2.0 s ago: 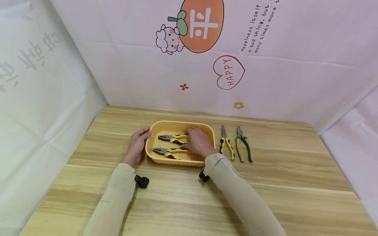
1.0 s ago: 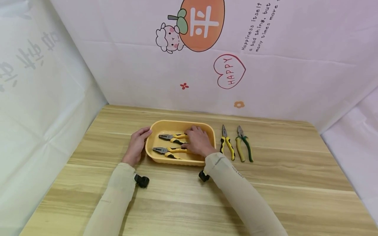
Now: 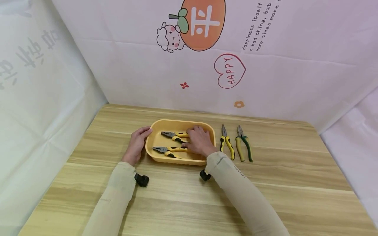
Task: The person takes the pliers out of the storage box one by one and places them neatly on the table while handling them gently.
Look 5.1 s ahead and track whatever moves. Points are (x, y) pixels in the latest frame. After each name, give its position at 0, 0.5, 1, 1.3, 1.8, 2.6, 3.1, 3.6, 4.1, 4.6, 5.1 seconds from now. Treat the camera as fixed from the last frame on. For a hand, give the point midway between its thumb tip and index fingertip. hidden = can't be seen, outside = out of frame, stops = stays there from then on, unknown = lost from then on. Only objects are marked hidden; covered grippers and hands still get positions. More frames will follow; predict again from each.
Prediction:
yellow and black combination pliers: (181, 138) (181, 137) (182, 137) (182, 137) (182, 137) (182, 136) (181, 133) (182, 131) (188, 130) (202, 129) (212, 130)
right hand: (187, 138) (188, 139) (187, 138) (187, 138) (187, 139) (187, 137) (188, 135) (189, 134) (196, 133) (208, 131) (219, 132)

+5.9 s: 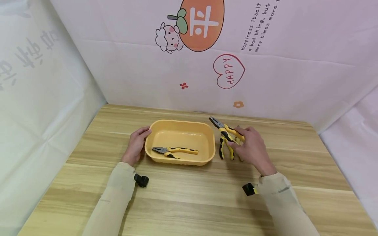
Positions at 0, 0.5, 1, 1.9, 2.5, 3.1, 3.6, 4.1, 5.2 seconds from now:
yellow and black combination pliers: (229, 133) (240, 133) (247, 135) (259, 137) (263, 139) (262, 142) stops
right hand: (235, 136) (245, 137) (252, 139) (264, 141) (269, 145) (266, 149) stops

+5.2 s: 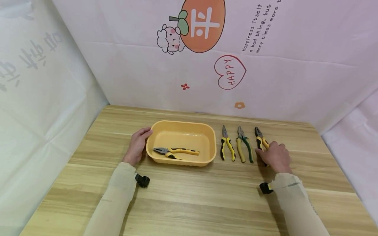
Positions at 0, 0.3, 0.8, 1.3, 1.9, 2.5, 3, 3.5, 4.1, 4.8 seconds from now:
right hand: (267, 152) (266, 152) (269, 145) (263, 142) (252, 141) (241, 140) (232, 139) (224, 138) (215, 138) (203, 143)

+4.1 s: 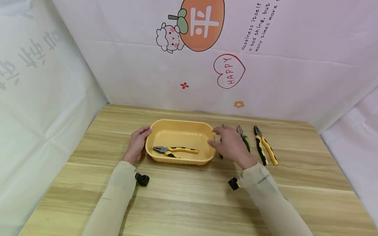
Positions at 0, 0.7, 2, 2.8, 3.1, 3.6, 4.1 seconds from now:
right hand: (214, 137) (202, 141) (183, 149) (183, 152) stops

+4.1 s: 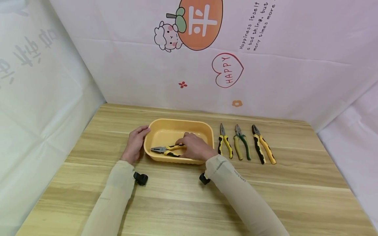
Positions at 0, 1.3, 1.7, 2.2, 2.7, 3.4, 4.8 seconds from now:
yellow and black combination pliers: (172, 151) (172, 150) (174, 150) (177, 147) (182, 142) (187, 137) (209, 132)
right hand: (181, 151) (180, 151) (181, 150) (184, 149) (188, 145) (193, 141) (213, 137)

